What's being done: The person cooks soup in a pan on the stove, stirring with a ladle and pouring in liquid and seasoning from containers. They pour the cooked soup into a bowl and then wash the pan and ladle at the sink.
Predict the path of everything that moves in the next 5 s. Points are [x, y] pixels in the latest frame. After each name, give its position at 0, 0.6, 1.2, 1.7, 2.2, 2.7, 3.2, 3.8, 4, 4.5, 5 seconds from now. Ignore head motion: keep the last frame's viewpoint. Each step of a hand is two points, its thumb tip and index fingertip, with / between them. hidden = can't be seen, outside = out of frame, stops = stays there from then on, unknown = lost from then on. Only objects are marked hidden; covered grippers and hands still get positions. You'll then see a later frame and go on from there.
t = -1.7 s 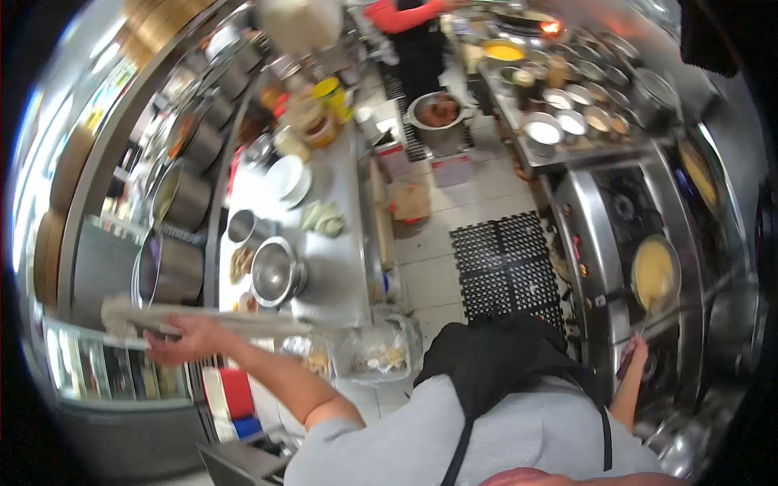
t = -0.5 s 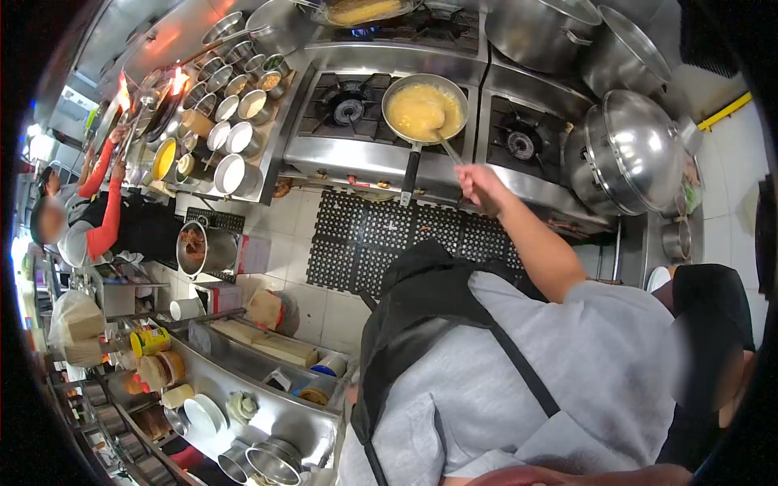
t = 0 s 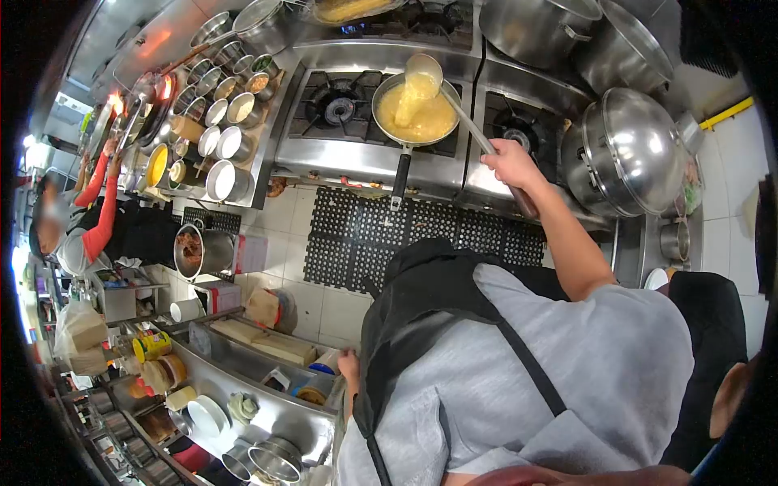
long steel ladle: [466, 122] [441, 145] [468, 117] [467, 142] [476, 121] [455, 127] [468, 118] [448, 141] [441, 140] [373, 157] [413, 146]
pale yellow squeeze bottle: [182, 397] [182, 397] [182, 397] [182, 397] [182, 397] [182, 397] [182, 397] [182, 397] [182, 397] [182, 397] [188, 349]
left hand: [351, 348]/[348, 348] [355, 348]/[355, 348] [380, 365]/[379, 367] [372, 341]/[369, 341] [373, 355]/[371, 357] [374, 352]/[371, 351] [375, 353]/[374, 354] [298, 348]/[293, 351] [223, 362]/[222, 364] [178, 398]/[178, 408] [127, 375]/[126, 380]
right hand: [484, 160]/[491, 162] [454, 171]/[457, 174] [499, 160]/[498, 150] [481, 179]/[485, 182] [497, 159]/[502, 161] [467, 167]/[471, 166] [488, 147]/[494, 152] [471, 169]/[469, 150] [464, 172]/[461, 154] [380, 170]/[386, 149] [444, 204]/[454, 184]

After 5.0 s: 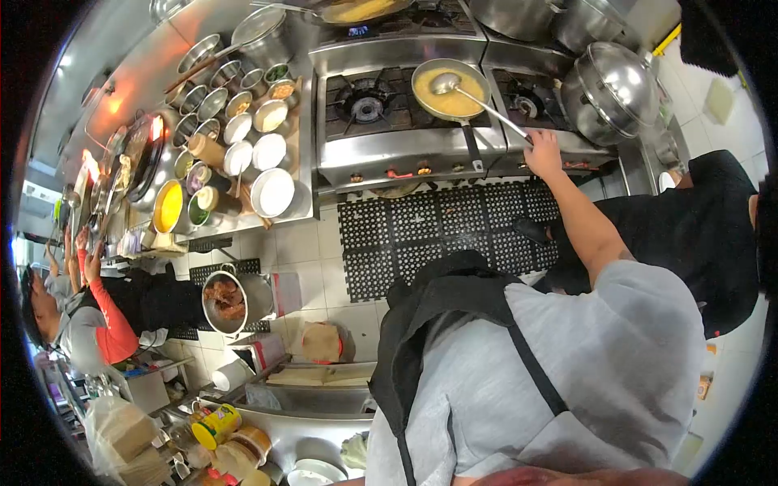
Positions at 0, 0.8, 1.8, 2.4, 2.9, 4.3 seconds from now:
long steel ladle: [489, 109] [498, 99] [544, 212] [542, 211] [549, 209] [554, 228]
pale yellow squeeze bottle: [288, 409] [397, 96] [434, 60] [422, 62] [423, 54] [425, 55]
left hand: [212, 473]/[210, 480] [408, 98]/[372, 76] [450, 71]/[449, 71] [439, 73]/[438, 73] [445, 64]/[442, 63] [441, 64]/[439, 64]
right hand: [529, 150]/[532, 132] [511, 127]/[510, 132] [539, 251]/[531, 253] [535, 248]/[528, 249] [542, 247]/[535, 247] [547, 265]/[540, 266]

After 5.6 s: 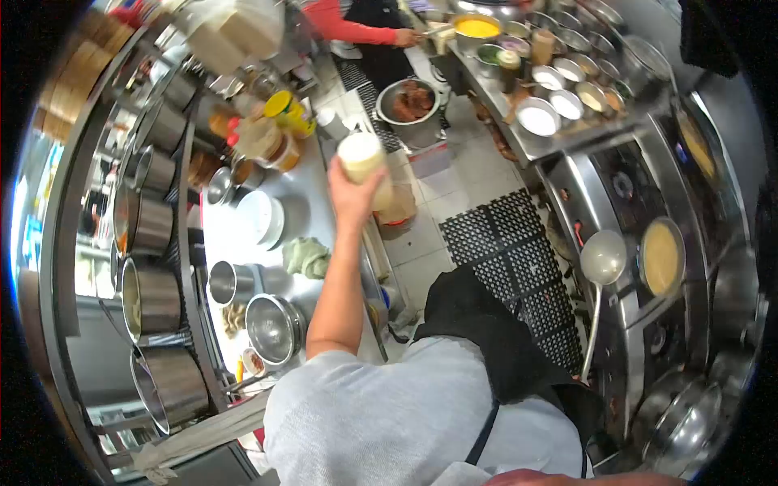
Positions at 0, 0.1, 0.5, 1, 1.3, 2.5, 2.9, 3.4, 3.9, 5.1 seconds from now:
long steel ladle: [596, 313] [579, 304] [539, 268] [560, 298] [556, 342] [567, 391] [566, 395] [568, 402] stops
pale yellow squeeze bottle: [366, 168] [303, 173] [247, 175] [265, 177] [265, 177] hidden hidden hidden hidden hidden
left hand: [383, 170]/[349, 151] [315, 167]/[286, 164] [250, 168]/[229, 180] [310, 171]/[301, 173] [474, 192]/[455, 204] [632, 300]/[627, 297] [630, 303]/[626, 298] [625, 306]/[618, 303] stops
right hand: [571, 381]/[564, 382] [567, 364]/[563, 368] [547, 303]/[551, 308] [549, 326]/[552, 335] [542, 363]/[541, 371] [545, 410]/[542, 415] [543, 413]/[541, 417] [544, 424]/[541, 429] stops

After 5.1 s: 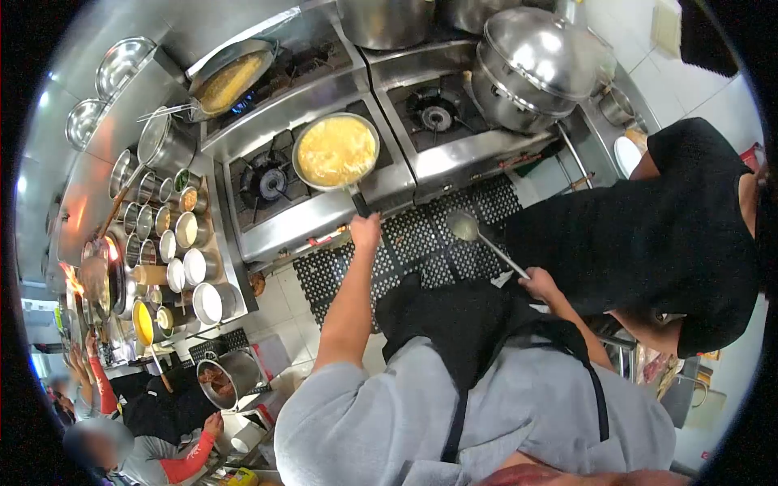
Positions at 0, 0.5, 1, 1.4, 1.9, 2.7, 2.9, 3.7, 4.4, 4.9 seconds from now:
long steel ladle: [498, 252] [497, 251] [501, 250] [494, 250] [501, 249] [501, 249] [498, 249] [497, 252] [502, 251] [514, 249]
left hand: [374, 210]/[372, 218] [359, 206]/[359, 211] [369, 205]/[358, 212] [377, 209]/[370, 215] [379, 210]/[371, 219] [341, 225]/[349, 233] [354, 288]/[348, 291] [356, 284]/[351, 285] [374, 204]/[371, 212] [370, 212]/[364, 220]
right hand: [520, 281]/[525, 278] [517, 281]/[522, 281] [519, 279]/[524, 280] [516, 280]/[521, 278] [523, 280]/[527, 280] [519, 283]/[525, 286] [516, 282]/[521, 286] [514, 281]/[519, 284] [517, 282]/[522, 285] [534, 286]/[536, 290]

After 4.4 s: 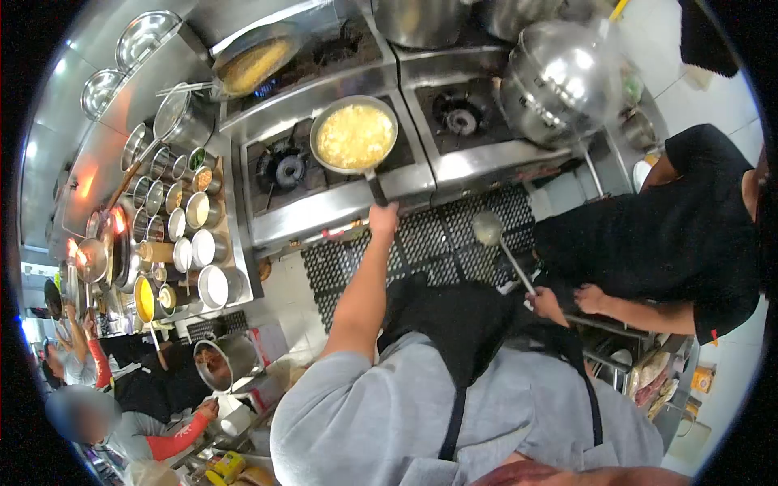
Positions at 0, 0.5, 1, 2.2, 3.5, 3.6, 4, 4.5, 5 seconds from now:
long steel ladle: [514, 262] [527, 262] [540, 260] [392, 156] [403, 143] [404, 136] [396, 126] [382, 145] [390, 148]
left hand: [394, 204]/[390, 211] [389, 211]/[382, 218] [392, 212]/[385, 219] [388, 215]/[378, 214] [372, 215]/[359, 215] [363, 233]/[354, 236] [374, 340]/[369, 348] [352, 405]/[347, 409] [356, 437]/[347, 440]
right hand: [526, 295]/[530, 299] [543, 302]/[545, 305] [553, 308]/[553, 312] [412, 167]/[417, 173] [424, 149]/[434, 152] [430, 146]/[439, 150] [436, 146]/[432, 135] [410, 166]/[409, 148] [340, 240]/[345, 239]

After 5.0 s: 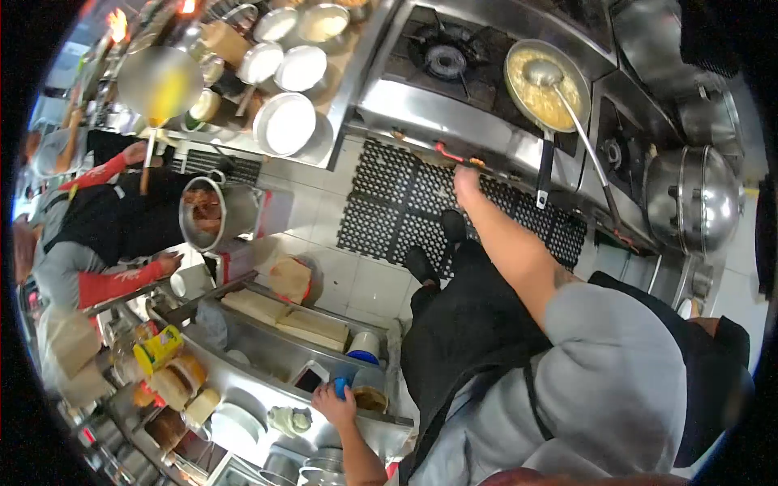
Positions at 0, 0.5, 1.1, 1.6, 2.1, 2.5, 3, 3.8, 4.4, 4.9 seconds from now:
long steel ladle: [582, 136] [582, 136] [582, 136] [578, 131] [574, 121] [601, 137] [595, 151] [607, 125] [616, 144] [600, 104]
left hand: [346, 389]/[332, 386] [342, 386]/[331, 385] [341, 392]/[329, 391] [352, 356]/[340, 356] [537, 180]/[526, 182] [555, 190]/[543, 186] [552, 179]/[534, 170] [546, 177]/[530, 172] [546, 180]/[530, 169] [552, 180]/[538, 171]
right hand: [457, 167]/[459, 169] [483, 162]/[479, 160] [452, 221]/[450, 209] [597, 187]/[602, 178] [604, 174]/[604, 162] [624, 175]/[623, 167] [614, 181]/[614, 185] [630, 168]/[631, 165] [642, 186]/[641, 189] [630, 151]/[630, 142]

